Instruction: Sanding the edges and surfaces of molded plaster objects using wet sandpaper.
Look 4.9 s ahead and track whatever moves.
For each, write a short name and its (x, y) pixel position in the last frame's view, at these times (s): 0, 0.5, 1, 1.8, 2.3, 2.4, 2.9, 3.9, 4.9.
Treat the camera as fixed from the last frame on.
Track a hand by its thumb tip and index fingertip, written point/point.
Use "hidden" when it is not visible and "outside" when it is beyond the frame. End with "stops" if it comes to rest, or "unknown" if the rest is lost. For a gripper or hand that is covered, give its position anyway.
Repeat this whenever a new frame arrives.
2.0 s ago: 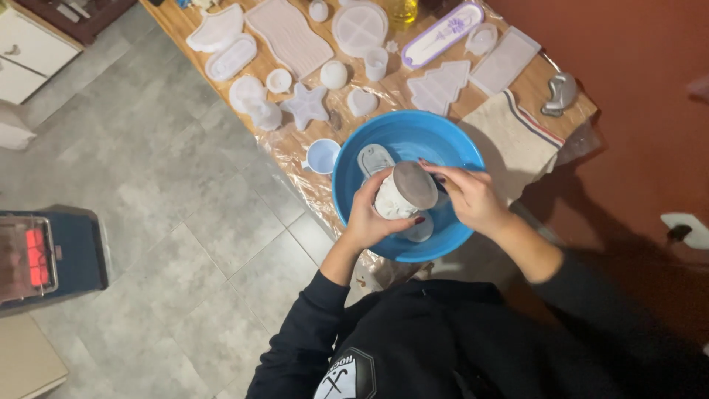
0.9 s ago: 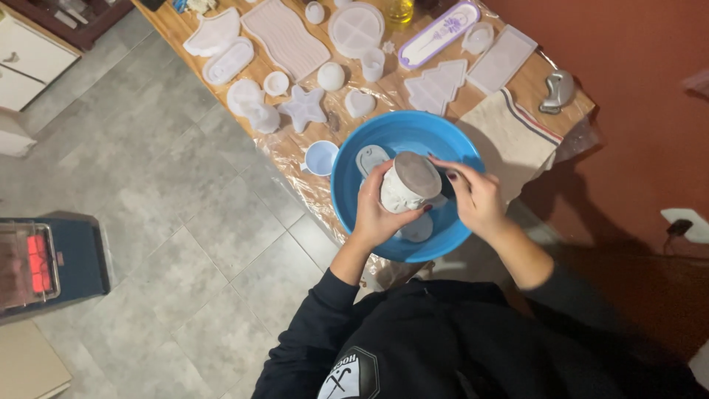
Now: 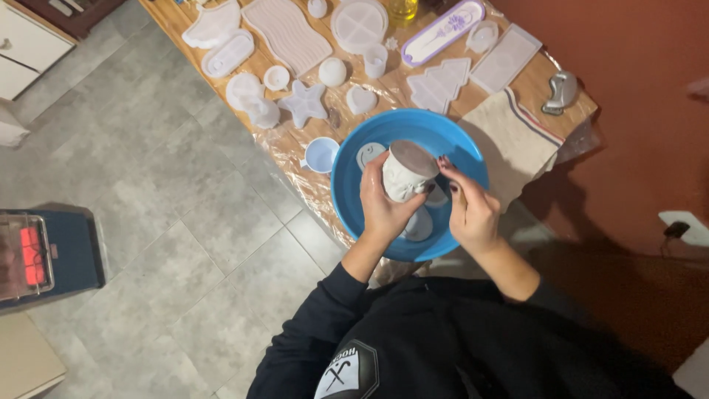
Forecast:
white embossed plaster jar: (409, 171) (412, 174) (411, 172) (419, 188) stops
dark sandpaper piece: (444, 181) (450, 199) (474, 172) (458, 188) (466, 203) (468, 206) (472, 182) (452, 190) (441, 178)
left hand: (427, 192)/(391, 154) (427, 194)/(396, 156) (432, 189)/(397, 158) (436, 215)/(415, 171) (435, 215)/(414, 171) (435, 214)/(414, 170) (433, 211)/(411, 166) stops
right hand: (455, 183)/(447, 167) (453, 189)/(444, 171) (493, 161)/(488, 149) (450, 181)/(432, 169) (454, 191)/(436, 182) (454, 192)/(436, 184) (486, 184)/(470, 173) (448, 179)/(430, 171) (445, 165)/(430, 154)

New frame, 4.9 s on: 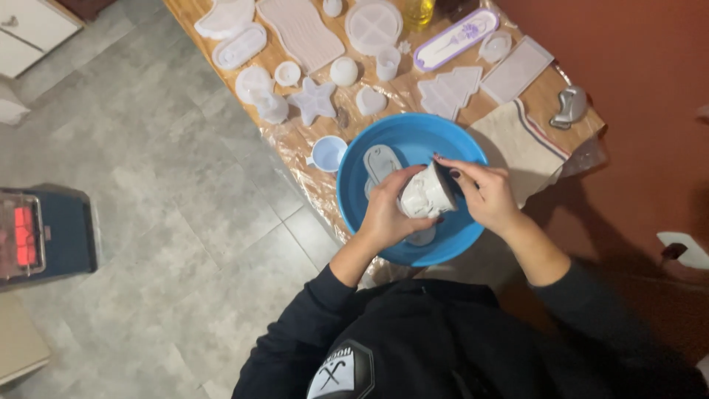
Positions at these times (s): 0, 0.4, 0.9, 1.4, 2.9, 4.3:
white embossed plaster jar: (427, 192) (424, 182) (426, 185) (422, 189) (419, 194) (411, 201)
dark sandpaper piece: (450, 181) (452, 173) (452, 182) (443, 183) (451, 192) (431, 181)
left hand: (437, 216)/(423, 165) (435, 210)/(419, 161) (432, 209)/(417, 162) (436, 216)/(419, 166) (424, 226)/(418, 175) (419, 227)/(418, 175)
right hand: (455, 168)/(441, 156) (455, 163)/(444, 152) (458, 176)/(449, 164) (454, 182)/(438, 166) (453, 192)/(432, 178) (445, 197)/(424, 190)

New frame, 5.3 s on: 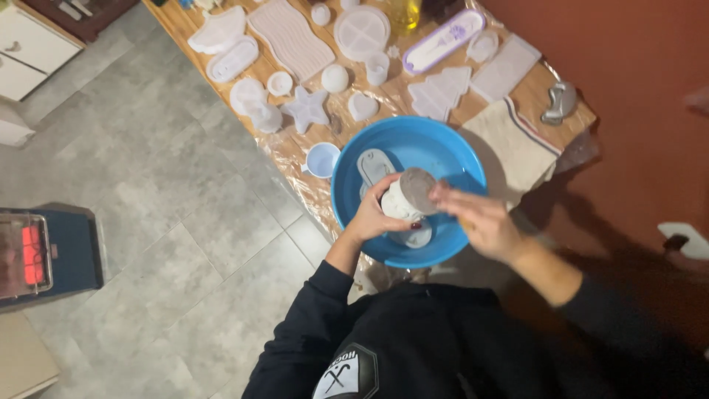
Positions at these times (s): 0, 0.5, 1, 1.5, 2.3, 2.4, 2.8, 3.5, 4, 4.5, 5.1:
white embossed plaster jar: (409, 194) (408, 189) (409, 191) (414, 197) (411, 189) (409, 190) (413, 188) (413, 186) (414, 195) (405, 185) (414, 162)
dark sandpaper piece: (460, 217) (469, 213) (463, 216) (454, 196) (452, 197) (453, 208) (451, 196) (449, 203) (450, 202) (473, 167) (498, 180)
left hand: (411, 224)/(407, 175) (414, 223)/(408, 174) (415, 222)/(407, 175) (418, 228)/(414, 180) (416, 221)/(407, 174) (416, 219)/(405, 172) (418, 220)/(405, 172) (425, 217)/(409, 170) (423, 226)/(412, 176) (415, 213)/(401, 166) (416, 152)/(417, 147)
right hand: (457, 205)/(441, 198) (461, 211)/(446, 202) (457, 207)/(442, 196) (459, 189)/(443, 178) (459, 197)/(446, 182) (460, 201)/(448, 186) (459, 194)/(449, 180) (456, 204)/(441, 189) (447, 198)/(430, 188) (477, 174)/(461, 160) (513, 169)/(505, 157)

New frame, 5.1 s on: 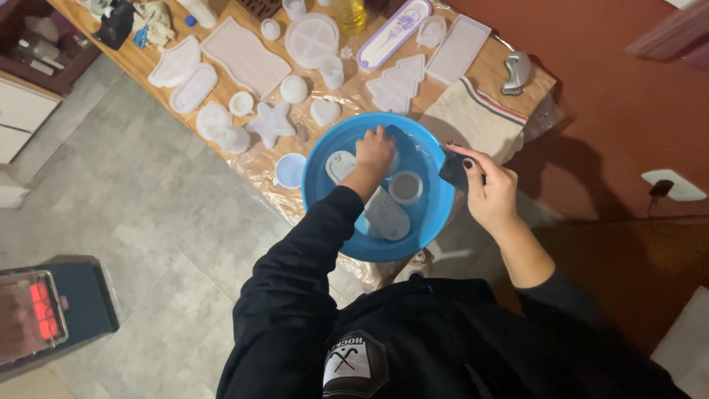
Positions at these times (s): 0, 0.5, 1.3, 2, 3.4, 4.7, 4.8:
white embossed plaster jar: (388, 158) (384, 154) (358, 184) (361, 179) (369, 177) (378, 178) (384, 177)
dark sandpaper piece: (455, 170) (454, 168) (443, 179) (464, 175) (455, 181) stops
left hand: (388, 148)/(388, 143) (375, 171)/(375, 139) (372, 205)/(351, 167) (376, 199)/(359, 166) (380, 195)/(354, 171) (389, 206)/(359, 156) (393, 209)/(358, 153)
right hand: (467, 157)/(457, 145) (468, 155)/(457, 144) (462, 158)/(452, 149) (486, 152)/(481, 145) (370, 148)/(360, 153) (407, 158)/(378, 163) (407, 158)/(379, 162)

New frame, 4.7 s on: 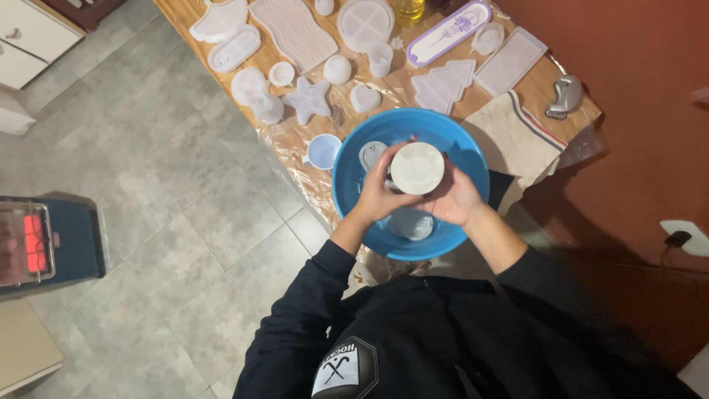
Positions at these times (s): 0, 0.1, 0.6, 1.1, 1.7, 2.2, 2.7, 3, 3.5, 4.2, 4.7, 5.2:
white embossed plaster jar: (417, 170) (418, 171) (421, 159) (387, 173) (392, 170) (404, 169) (387, 163) (397, 166) (407, 159) (423, 154) (417, 155) (413, 168)
left hand: (424, 198)/(406, 143) (429, 201)/(410, 139) (415, 185)/(418, 157) (365, 166)/(379, 157) (377, 157)/(394, 152) (388, 153)/(398, 151) (369, 149)/(382, 145) (380, 148)/(401, 148) (393, 142)/(410, 141) (389, 157)/(395, 160) (381, 168)/(387, 172) (373, 169)/(378, 168)
right hand: (447, 156)/(416, 155) (447, 156)/(417, 155) (443, 157)/(429, 149) (418, 136)/(419, 142) (396, 178)/(404, 141) (413, 187)/(424, 142) (419, 144)/(416, 153) (404, 181)/(398, 154) (414, 185)/(421, 134) (416, 138)/(422, 149) (409, 146)/(428, 153) (407, 187)/(417, 146)

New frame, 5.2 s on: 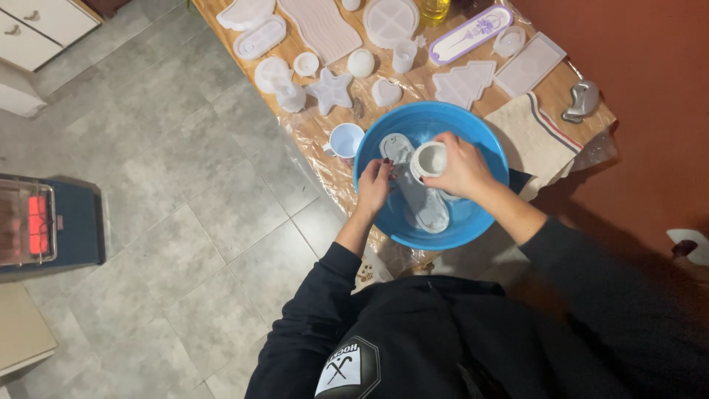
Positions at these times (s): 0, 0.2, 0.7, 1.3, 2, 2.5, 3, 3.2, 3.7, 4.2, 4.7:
white embossed plaster jar: (430, 162) (430, 166) (428, 162) (410, 161) (425, 140) (435, 162) (496, 129) (543, 117) (554, 124) stops
dark sandpaper piece: (518, 181) (518, 181) (518, 181) (518, 181) (518, 181) (518, 181) (518, 181) (518, 181) (518, 181) (535, 185) (530, 190)
left hand: (387, 162)/(392, 163) (387, 168)/(391, 164) (395, 177)/(393, 163) (392, 141)/(414, 144) (439, 149)/(434, 113) (434, 153)/(426, 126) (402, 157)/(404, 148) (396, 165)/(398, 156) (407, 175)/(401, 165) (469, 207)/(472, 166) (477, 188)/(474, 181)
right hand: (422, 180)/(435, 140) (424, 182)/(435, 142) (424, 180)/(435, 142) (437, 182)/(427, 157) (456, 165)/(451, 156) (429, 186)/(451, 142) (497, 154)/(509, 103) (538, 135)/(549, 91) (562, 153)/(569, 135) (526, 184)/(534, 165) (536, 181)/(543, 178)

